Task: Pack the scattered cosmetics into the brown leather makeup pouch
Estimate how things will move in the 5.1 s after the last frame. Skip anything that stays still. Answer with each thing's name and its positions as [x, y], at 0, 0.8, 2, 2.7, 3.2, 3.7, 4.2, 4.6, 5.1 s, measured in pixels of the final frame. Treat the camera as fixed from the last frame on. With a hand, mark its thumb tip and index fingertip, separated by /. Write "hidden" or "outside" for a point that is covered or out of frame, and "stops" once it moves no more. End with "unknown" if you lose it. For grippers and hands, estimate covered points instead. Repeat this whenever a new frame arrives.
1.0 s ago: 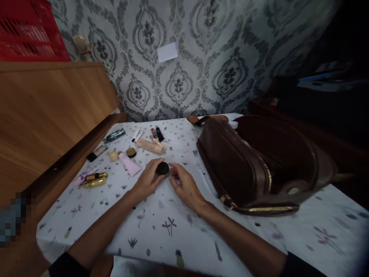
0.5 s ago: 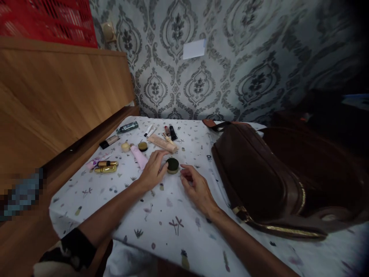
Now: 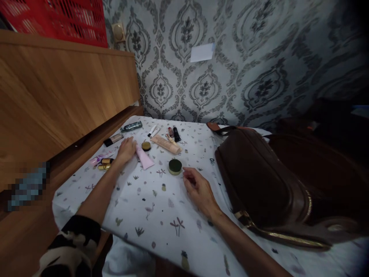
dark bottle with gold label and cap: [107, 161] [107, 161] [107, 161] [116, 158] [122, 156] [128, 169] [131, 178] [171, 197] [184, 190]
beige foundation bottle with black cap: [114, 139] [118, 137] [121, 142] stops
left hand: [135, 142]/[134, 137] [118, 139]/[116, 138] [119, 147]/[114, 148] [121, 155]/[117, 155] [131, 150]/[121, 151] [135, 168]/[131, 163] [124, 176]/[129, 172] [160, 187]/[164, 185] [178, 186]/[179, 181]
right hand: [185, 178]/[181, 169] [184, 178]/[180, 171] [184, 178]/[179, 175] [184, 178]/[179, 178] [183, 179]/[178, 178] [184, 179]/[178, 179] [184, 180]/[178, 178] [177, 183]/[173, 179] [181, 186]/[179, 185]

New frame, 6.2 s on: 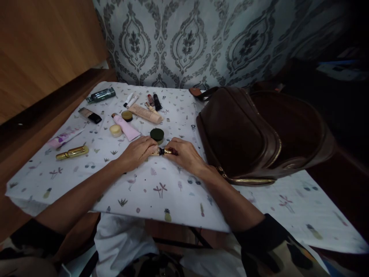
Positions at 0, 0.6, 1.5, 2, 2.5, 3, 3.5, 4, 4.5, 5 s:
dark bottle with gold label and cap: [160, 152] [159, 152] [154, 145] [157, 149] [159, 149] [178, 130] [260, 117] outside hidden hidden
brown leather makeup pouch: [261, 135] [261, 135] [261, 135] [261, 135] [261, 135] [261, 135] [261, 135] [259, 136] [254, 135] [253, 133]
left hand: [157, 145]/[157, 150] [158, 154]/[152, 151] [157, 150]/[154, 145] [157, 153]/[158, 148] [159, 146]/[150, 157] [175, 117]/[173, 130] [248, 98]/[239, 100] [275, 165]/[303, 151] [246, 171]/[294, 177] [247, 175]/[294, 176]
right hand: [166, 154]/[164, 153] [167, 143]/[165, 142] [163, 144]/[164, 144] [162, 143]/[166, 150] [159, 150]/[160, 146] [192, 124]/[182, 120] [299, 108]/[272, 108] [364, 123]/[338, 129] [332, 142]/[340, 157] [308, 147]/[301, 156]

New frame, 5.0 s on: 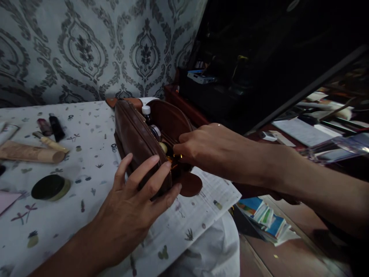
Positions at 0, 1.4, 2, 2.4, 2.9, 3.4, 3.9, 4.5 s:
dark bottle with gold label and cap: hidden [174, 177] [176, 159] [186, 135] [176, 149] [178, 156] [178, 162] [176, 164]
left hand: [154, 196]/[180, 186] [159, 198]/[179, 184] [159, 197]/[171, 178] [158, 197]/[178, 183] stops
right hand: [184, 151]/[184, 158] [162, 154]/[168, 155] [165, 158]/[155, 128] [178, 119]/[163, 140] [180, 151]/[182, 147] [181, 153]/[178, 159] [185, 149]/[183, 155] [183, 154]/[183, 160]

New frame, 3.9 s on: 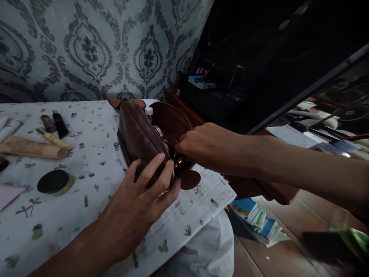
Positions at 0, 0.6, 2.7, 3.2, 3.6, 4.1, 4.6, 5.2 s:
slim shiny gold bottle: hidden hidden outside outside outside outside [43, 222] [60, 187]
left hand: [159, 196]/[180, 179] [159, 196]/[180, 182] outside outside outside outside [47, 228]/[46, 210] [43, 197]/[54, 186]

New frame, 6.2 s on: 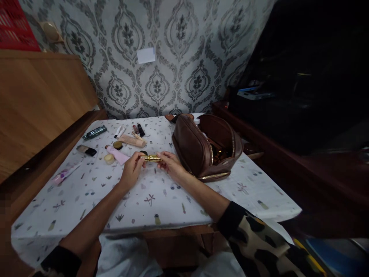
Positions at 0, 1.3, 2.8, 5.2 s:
slim shiny gold bottle: [152, 158] [160, 145] [240, 123] hidden
right hand: [156, 153]/[159, 158] [166, 144]/[165, 147] [236, 130]/[232, 133] unknown

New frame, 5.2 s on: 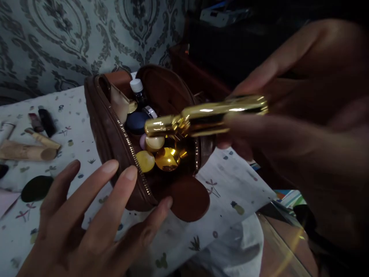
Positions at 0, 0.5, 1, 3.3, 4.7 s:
left hand: [137, 221]/[164, 210] [136, 219]/[166, 204] [146, 219]/[166, 201] [146, 222]/[166, 198] [143, 218]/[164, 198]

